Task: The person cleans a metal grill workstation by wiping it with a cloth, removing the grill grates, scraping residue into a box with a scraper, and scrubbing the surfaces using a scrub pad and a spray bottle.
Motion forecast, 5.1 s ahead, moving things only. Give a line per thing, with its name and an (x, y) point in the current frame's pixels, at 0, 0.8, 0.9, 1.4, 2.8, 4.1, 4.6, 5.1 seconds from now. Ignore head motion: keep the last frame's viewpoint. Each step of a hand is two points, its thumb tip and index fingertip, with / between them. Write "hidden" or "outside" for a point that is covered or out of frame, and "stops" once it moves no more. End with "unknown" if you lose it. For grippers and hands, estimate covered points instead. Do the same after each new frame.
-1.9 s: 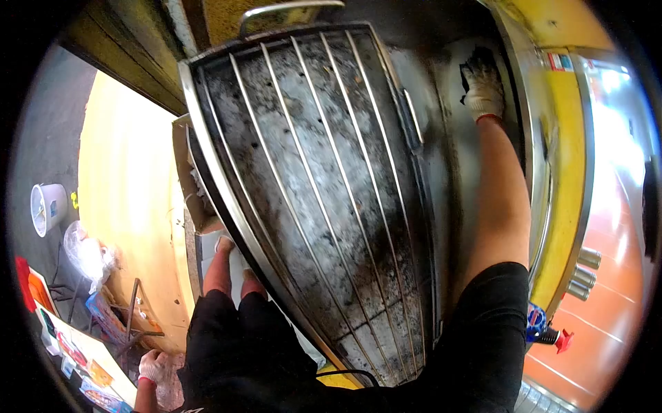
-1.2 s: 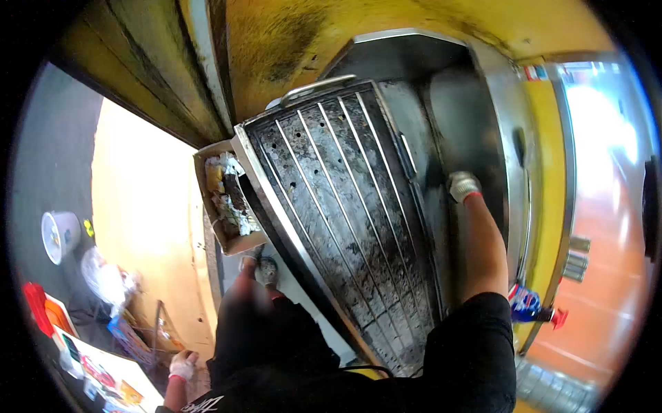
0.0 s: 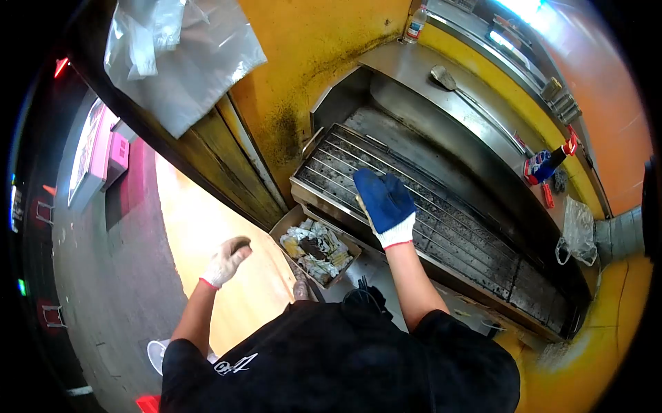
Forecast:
blue cleaning cloth: (383, 198) (318, 95) (327, 91) (347, 90) (333, 117) (410, 205) (475, 126) (475, 126)
left hand: (249, 250)/(247, 242) (111, 150)/(113, 143) (114, 149)/(112, 145) (124, 158)/(124, 158) (135, 134)/(137, 127) (255, 323)/(252, 324) (285, 306)/(285, 308) (280, 283)/(289, 280)
right hand: (394, 188)/(380, 175) (339, 84)/(346, 88) (347, 79)/(352, 83) (364, 78)/(363, 83) (330, 120)/(332, 126) (416, 197)/(413, 197) (514, 140)/(509, 144) (389, 383)/(392, 377)

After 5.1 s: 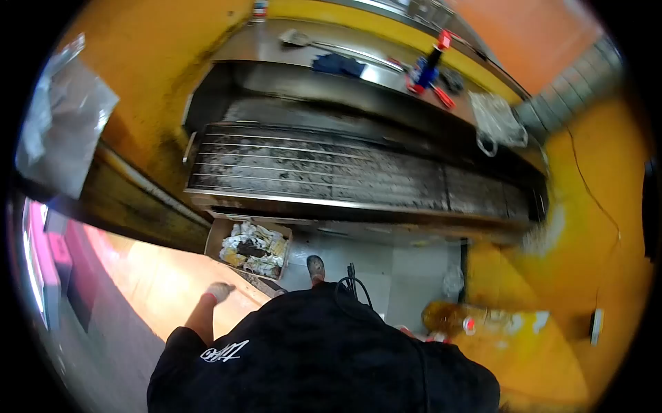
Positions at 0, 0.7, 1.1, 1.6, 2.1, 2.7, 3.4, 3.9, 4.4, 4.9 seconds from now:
long metal grill tray with grate: (357, 176) (357, 176) (412, 186) (394, 185) (380, 187) (385, 171) (387, 169) (392, 162) (391, 157) (384, 150)
left hand: (227, 293)/(234, 286) (320, 226)/(312, 213) (351, 190)/(337, 177) (367, 181)/(356, 166) (371, 177)/(358, 163) (369, 168)/(356, 156) (364, 133)/(354, 124) (367, 127)/(353, 118) (370, 126)/(355, 117) (376, 245)/(369, 244)
right hand: (383, 340)/(383, 332) (410, 297)/(411, 295) (455, 259)/(455, 254) (472, 201)/(479, 194) (476, 199)/(479, 194) (482, 203)/(486, 197) (486, 182)/(488, 180) (485, 174)/(487, 173) (483, 174)/(492, 175) (436, 334)/(436, 339)

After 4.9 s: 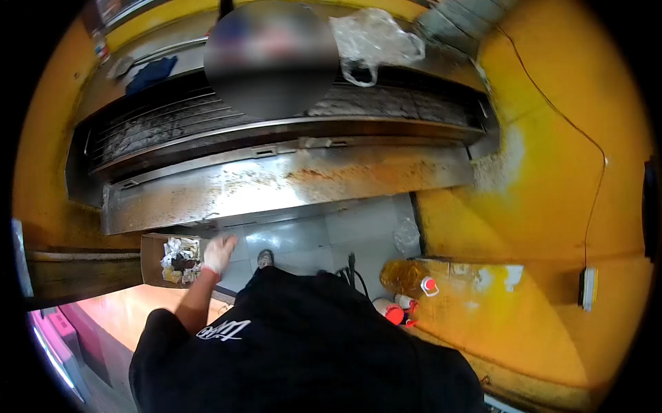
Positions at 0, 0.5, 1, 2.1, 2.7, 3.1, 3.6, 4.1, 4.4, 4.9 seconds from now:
red scraper with gray handle: (211, 30) (211, 30) (211, 30) (211, 30) outside (357, 91) (453, 203) (474, 188) (470, 173) (453, 163)
left hand: (233, 246)/(232, 244) (254, 319)/(253, 322) (255, 342)/(254, 340) (241, 345)/(245, 346) (248, 327)/(253, 329) (263, 318)/(264, 324) (301, 316)/(301, 322) (360, 272)/(358, 278) (383, 267)/(378, 273) (393, 276)/(391, 281)
right hand: (367, 312)/(372, 314) (387, 214)/(387, 219) (350, 270)/(352, 270) (248, 23)/(250, 15) outside (358, 116)/(353, 117) (448, 213)/(446, 212) (474, 193)/(475, 195) (475, 179)/(476, 181) (462, 167)/(463, 165)

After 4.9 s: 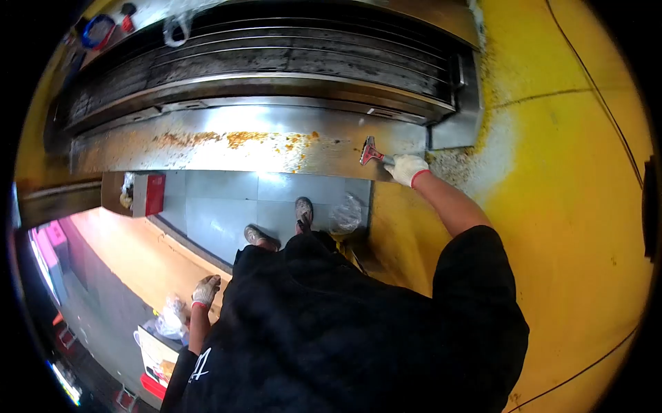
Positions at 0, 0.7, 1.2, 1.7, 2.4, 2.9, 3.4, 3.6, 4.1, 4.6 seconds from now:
red scraper with gray handle: (376, 156) (264, 140) (202, 140) (156, 140) (118, 142) (102, 145) (85, 156) (83, 156) (77, 180) (91, 185)
left hand: (217, 275)/(220, 278) (232, 308)/(233, 308) (218, 301)/(224, 301) (191, 295)/(198, 298) (151, 279)/(157, 282) (141, 285)/(143, 282) (121, 282)/(126, 283) (124, 279)/(129, 280) (114, 280)/(121, 280) (117, 290)/(124, 293)
right hand: (386, 167)/(398, 165) (270, 148)/(284, 143) (201, 147)/(216, 140) (151, 148)/(165, 138) (113, 149)/(123, 142) (97, 151)/(105, 141) (80, 162)/(86, 152) (77, 162)/(83, 152) (71, 181)/(76, 175) (91, 193)/(89, 185)

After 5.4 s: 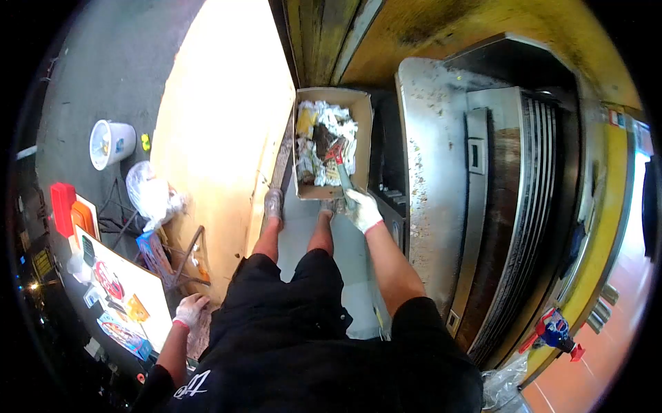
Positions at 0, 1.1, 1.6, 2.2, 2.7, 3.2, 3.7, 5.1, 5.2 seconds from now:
red scraper with gray handle: (340, 168) (303, 367) (307, 390) (344, 403) (387, 404) (395, 393) (400, 379) (419, 292) (421, 282)
left hand: (207, 299)/(204, 297) (277, 241)/(267, 247) (319, 322)/(311, 316) (362, 347)/(360, 342) (342, 365)/(338, 366) (328, 379)/(324, 379) (300, 372)/(297, 372) (248, 323)/(249, 327) (240, 311)/(240, 314)
right hand: (348, 194)/(343, 184) (292, 365)/(288, 366) (301, 389)/(295, 389) (338, 405)/(335, 402) (386, 407)/(377, 408) (394, 399)/(390, 397) (398, 387)/(396, 385) (419, 301)/(418, 301) (419, 292)/(419, 294)

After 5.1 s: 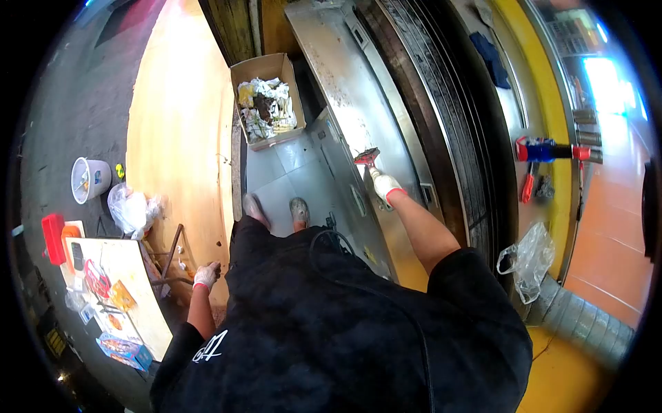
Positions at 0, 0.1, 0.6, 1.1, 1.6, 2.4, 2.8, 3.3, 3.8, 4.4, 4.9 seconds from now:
red scraper with gray handle: (369, 163) (364, 151) (334, 87) (294, 43) (261, 67) (261, 89) (322, 78) (342, 42) (307, 1) (331, 33) (300, 19)
left hand: (218, 260)/(221, 265) (208, 249)/(210, 255) (174, 189)/(177, 197) (186, 190)/(190, 200) (170, 177)/(169, 185) (161, 167)/(162, 177) (174, 125)/(173, 133) (168, 129)/(166, 140) (146, 95)/(145, 103) (161, 107)/(160, 113) (161, 96)/(160, 104)
right hand: (370, 168)/(377, 179) (365, 156)/(373, 170) (333, 91)/(344, 107) (295, 45)/(309, 61) (264, 80)/(271, 70) (267, 100)/(272, 99) (334, 93)/(339, 94) (355, 49)/(355, 56) (323, 1)/(329, 6) (343, 35)/(344, 42) (315, 23)/(319, 27)

